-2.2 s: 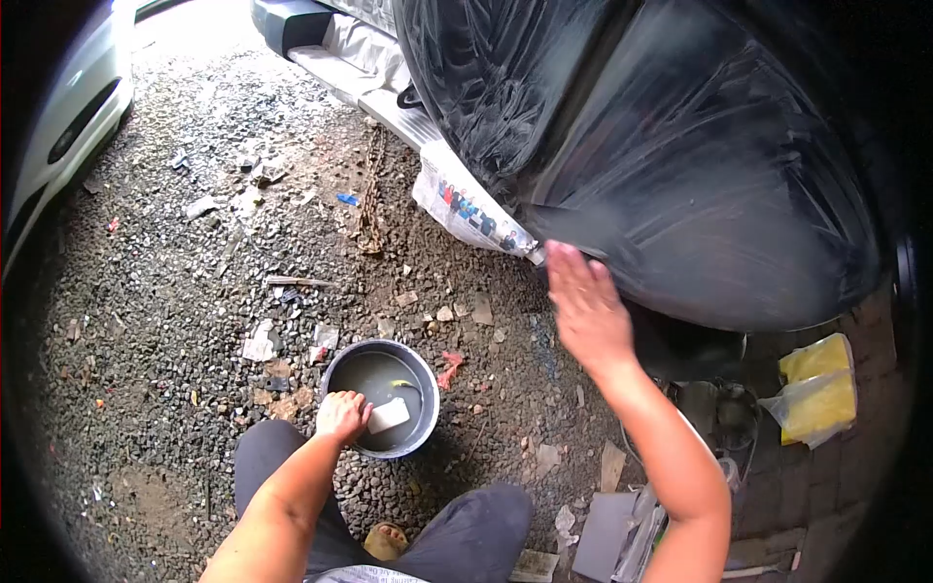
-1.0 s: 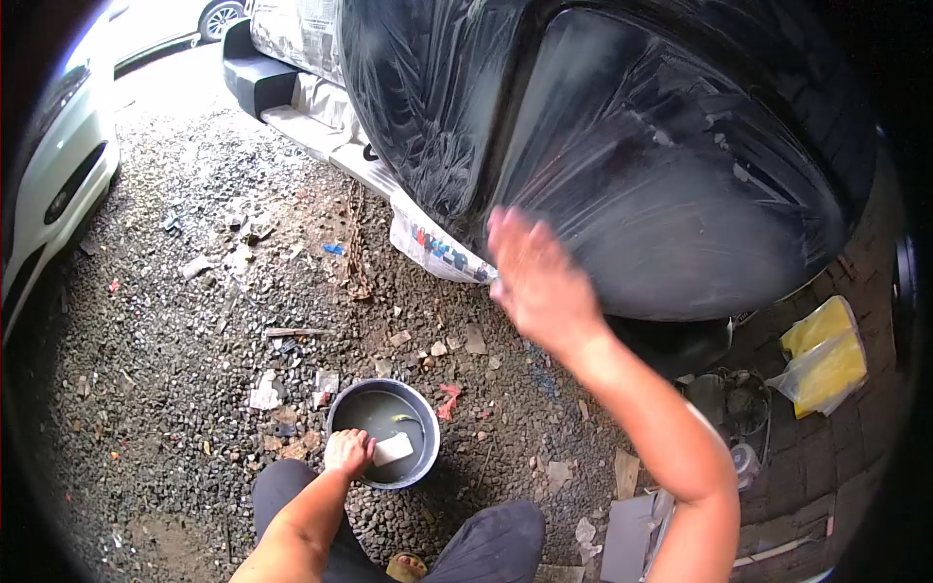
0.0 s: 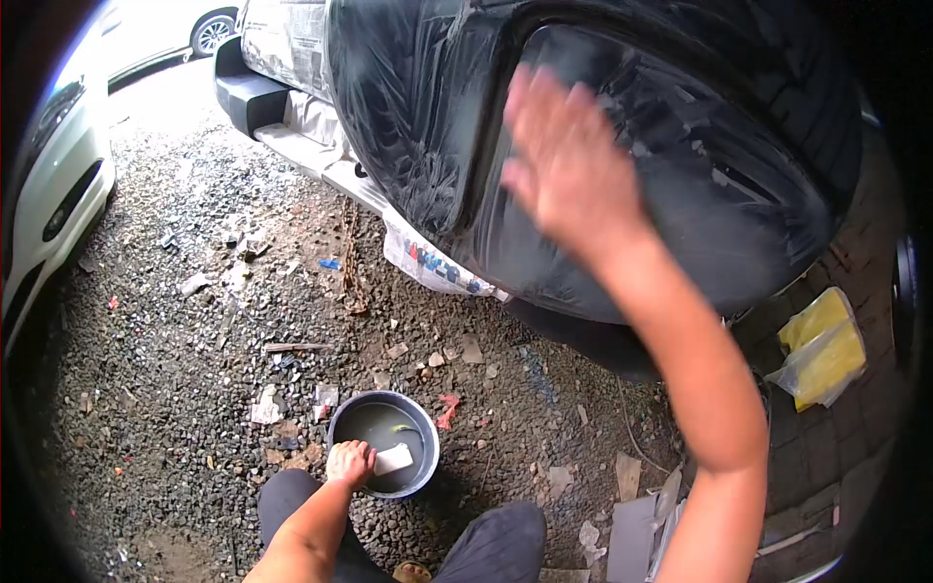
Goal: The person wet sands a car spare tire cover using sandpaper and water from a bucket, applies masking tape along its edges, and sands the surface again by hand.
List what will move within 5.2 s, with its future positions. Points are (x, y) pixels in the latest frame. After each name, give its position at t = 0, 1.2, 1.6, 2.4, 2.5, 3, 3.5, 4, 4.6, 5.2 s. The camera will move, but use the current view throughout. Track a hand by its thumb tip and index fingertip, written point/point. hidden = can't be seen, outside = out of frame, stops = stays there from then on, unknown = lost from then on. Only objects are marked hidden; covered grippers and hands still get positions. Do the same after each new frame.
grey sandpaper wrapped around a yellow sponge pad: (548, 128) (825, 255) (638, 328) (469, 416) (484, 416) (485, 424) (409, 447) (395, 444) (410, 427) (440, 432)
left hand: (375, 452)/(366, 453) (377, 453)/(366, 454) (377, 453)/(366, 454) (376, 457)/(368, 454) (374, 457)/(370, 450) (362, 476)/(353, 467) (394, 453)/(391, 443) (399, 440)/(394, 434) (404, 435)/(401, 434) (394, 462)/(390, 442)
right hand: (507, 172)/(518, 97) (823, 225)/(832, 246) (649, 310)/(660, 326) (467, 416)/(463, 410) (484, 413)/(479, 408) (493, 421)/(477, 422) (410, 422)/(407, 416) (406, 413)/(371, 421) (425, 413)/(409, 418) (452, 425)/(445, 426)

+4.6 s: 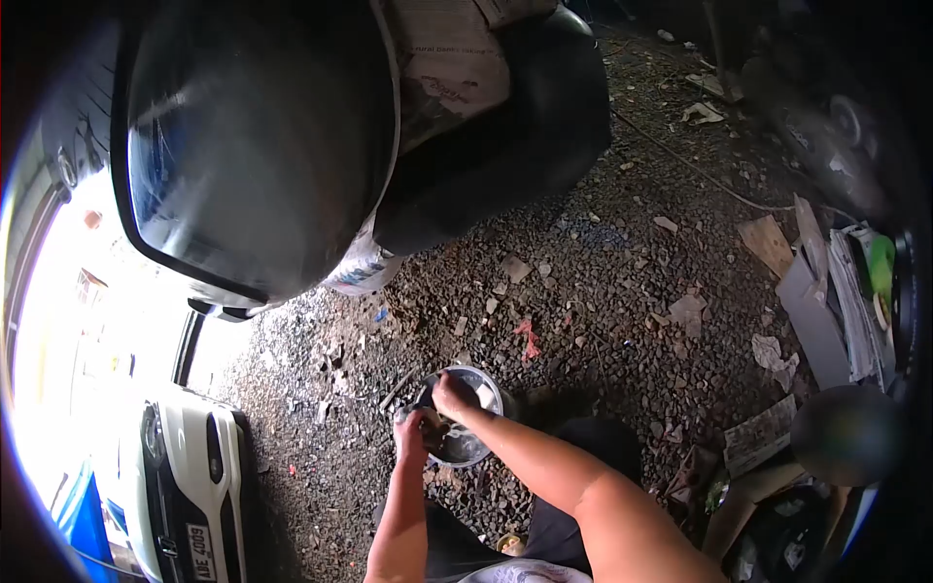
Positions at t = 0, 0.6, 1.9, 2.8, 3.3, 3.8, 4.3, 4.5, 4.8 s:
grey sandpaper wrapped around a yellow sponge pad: (432, 398) (450, 386) (464, 415) (388, 282) (280, 44) (304, 56) (300, 37) (353, 173) (316, 39)
left hand: (420, 410)/(420, 409) (462, 428)/(453, 414) (448, 429)/(450, 420) (360, 384)/(344, 355) (192, 134)/(157, 83) (190, 139)/(158, 85) unknown
right hand: (437, 378)/(439, 388) (453, 373)/(456, 377) (467, 398)/(470, 401) (648, 390)/(644, 389) (205, 101)/(276, 1) (227, 102)/(310, 20) (235, 84)/(315, 3) (304, 180)/(358, 122) (269, 65)/(317, 24)

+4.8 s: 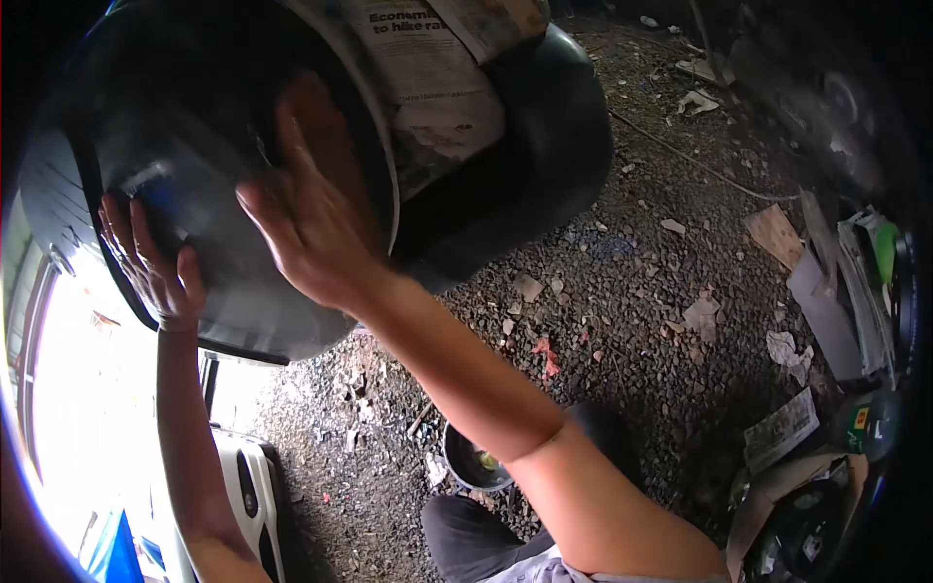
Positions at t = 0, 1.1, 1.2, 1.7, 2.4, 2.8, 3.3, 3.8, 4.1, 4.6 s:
grey sandpaper wrapped around a yellow sponge pad: (289, 138) (369, 304) (336, 222) (354, 289) (314, 231) (199, 102) (292, 253) (287, 273) (214, 171) (152, 76)
right hand: (244, 193)/(286, 110) (345, 306)/(364, 243) (284, 261)/(313, 182) (312, 297)/(370, 225) (268, 266)/(323, 165) (172, 178)/(199, 70) (248, 281)/(299, 198) (262, 297)/(280, 221) (182, 207)/(206, 103) (104, 118)/(166, 12)

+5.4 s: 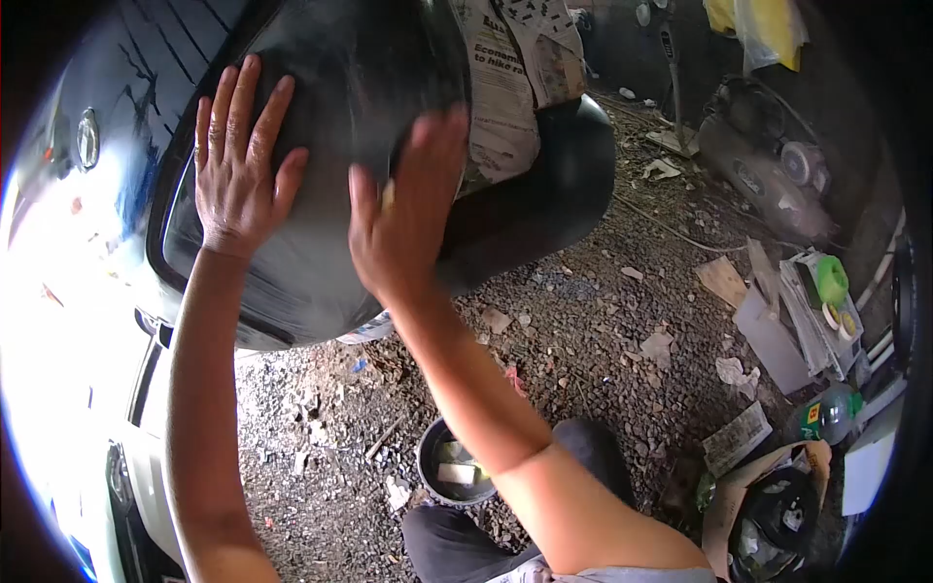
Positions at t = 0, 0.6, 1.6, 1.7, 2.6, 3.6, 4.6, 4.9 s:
grey sandpaper wrapped around a yellow sponge pad: (408, 172) (420, 260) (435, 369) (455, 403) (472, 401) (467, 427) (475, 461) (443, 498)
left hand: (301, 143)/(290, 76) (300, 138)/(293, 73) (390, 119)/(327, 39) (444, 70)/outside (415, 302)/(386, 259) (425, 347)/(387, 315) (472, 481)/(470, 481) (425, 506)/(408, 507)
right hand: (352, 185)/(433, 125) (382, 263)/(445, 220) (432, 392)/(436, 354) (452, 415)/(452, 389) (470, 416)/(466, 392) (472, 440)/(474, 431) (476, 467)/(476, 456) (432, 505)/(426, 493)

